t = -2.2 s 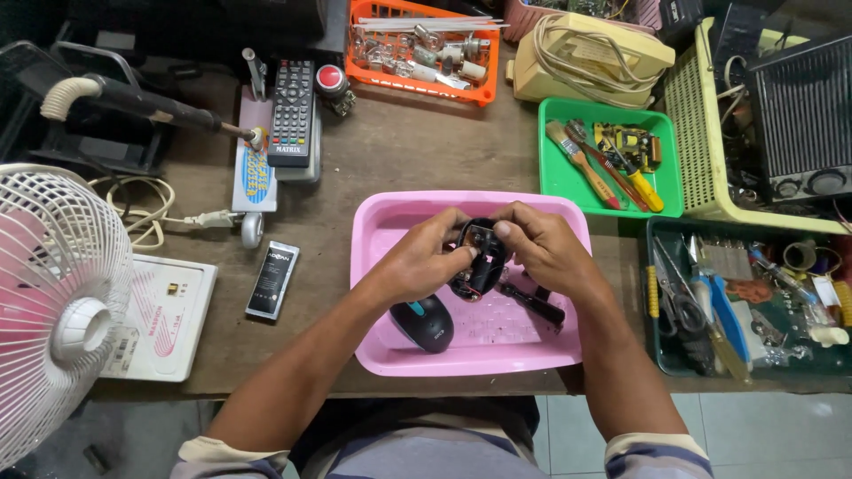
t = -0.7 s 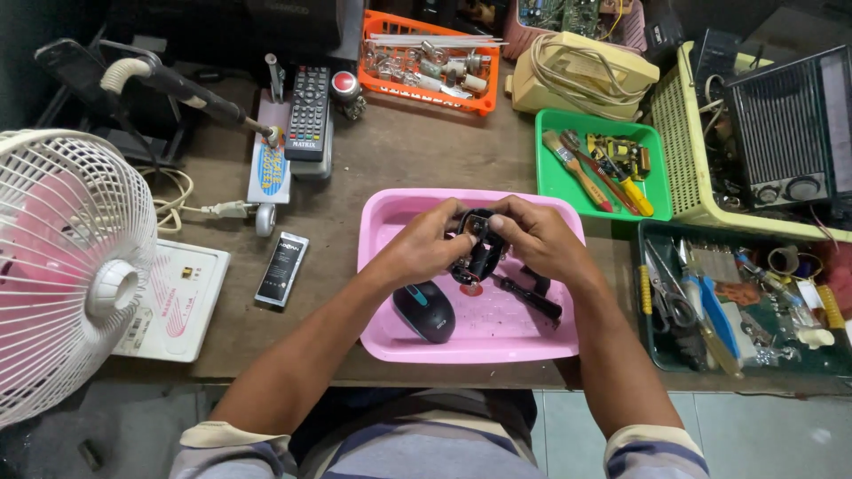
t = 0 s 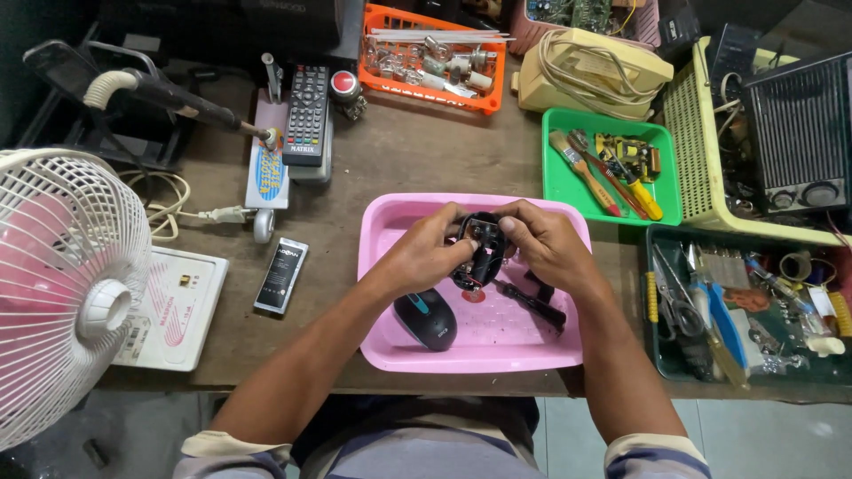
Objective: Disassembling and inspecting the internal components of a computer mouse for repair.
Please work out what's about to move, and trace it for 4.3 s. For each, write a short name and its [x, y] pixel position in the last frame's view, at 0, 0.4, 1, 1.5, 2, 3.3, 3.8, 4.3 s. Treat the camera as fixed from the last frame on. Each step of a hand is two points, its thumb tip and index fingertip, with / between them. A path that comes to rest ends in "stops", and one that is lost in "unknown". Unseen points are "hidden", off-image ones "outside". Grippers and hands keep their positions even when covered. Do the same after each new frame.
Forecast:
right hand: [503, 219]/[486, 217] [502, 224]/[488, 221] [498, 228]/[487, 217] [495, 233]/[487, 216] [492, 236]/[485, 218] [491, 241]/[485, 213] [497, 228]/[485, 214] [495, 230]/[483, 212]

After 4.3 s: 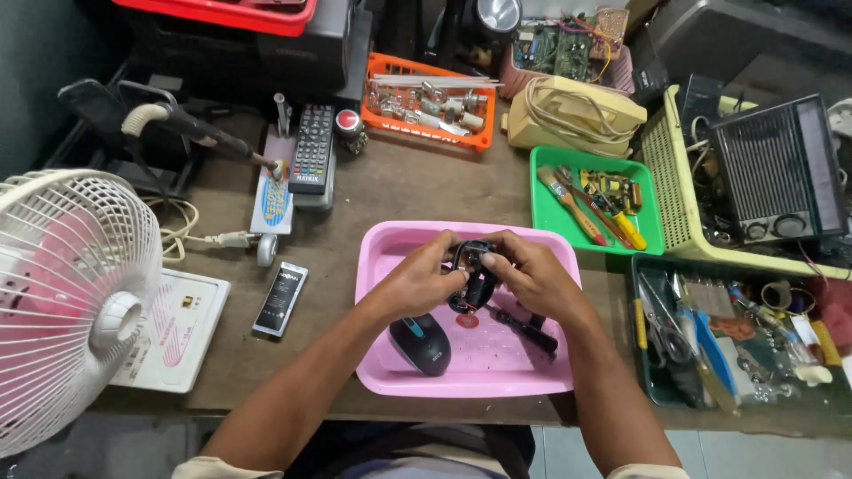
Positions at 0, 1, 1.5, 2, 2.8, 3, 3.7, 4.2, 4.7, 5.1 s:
right hand: [487, 256]/[476, 240] [480, 270]/[475, 239] [484, 259]/[476, 239] [479, 269]/[473, 237] stops

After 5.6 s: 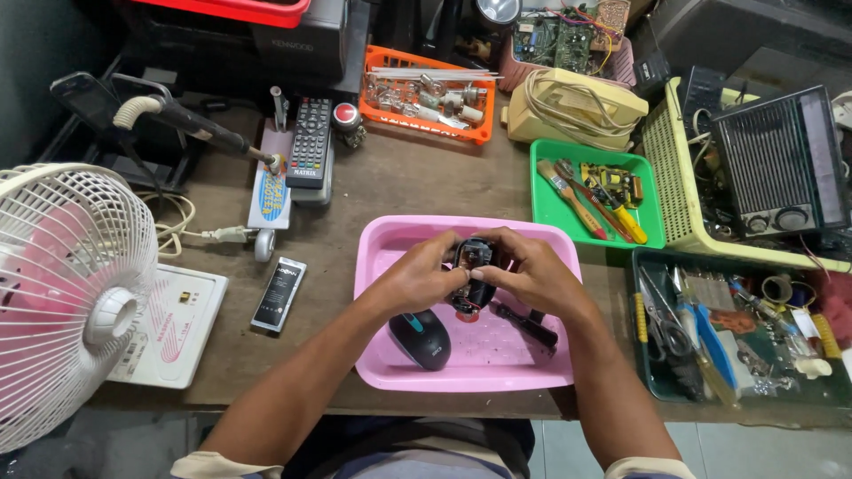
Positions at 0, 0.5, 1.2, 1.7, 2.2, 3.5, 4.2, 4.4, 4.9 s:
right hand: [475, 272]/[469, 231] [478, 267]/[470, 233] [478, 265]/[470, 232] [482, 256]/[471, 235] [484, 256]/[473, 235] [479, 267]/[471, 237] [475, 273]/[470, 236] [483, 256]/[472, 240] [481, 261]/[470, 234]

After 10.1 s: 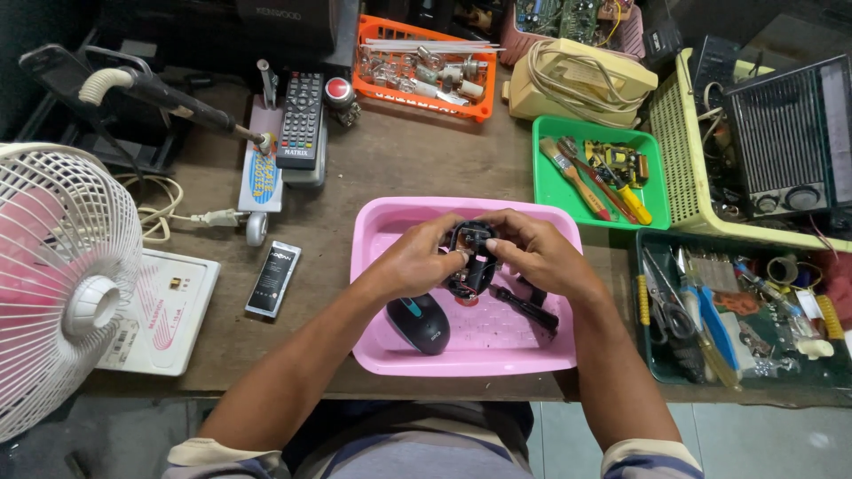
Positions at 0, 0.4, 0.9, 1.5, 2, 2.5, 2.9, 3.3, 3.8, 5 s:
right hand: [491, 243]/[476, 218] [491, 242]/[476, 217] [493, 246]/[476, 219] [491, 245]/[475, 219] [494, 240]/[476, 218] [490, 244]/[475, 218] [491, 244]/[475, 220] [491, 245]/[475, 219] [492, 246]/[475, 219] [483, 249]/[486, 233]

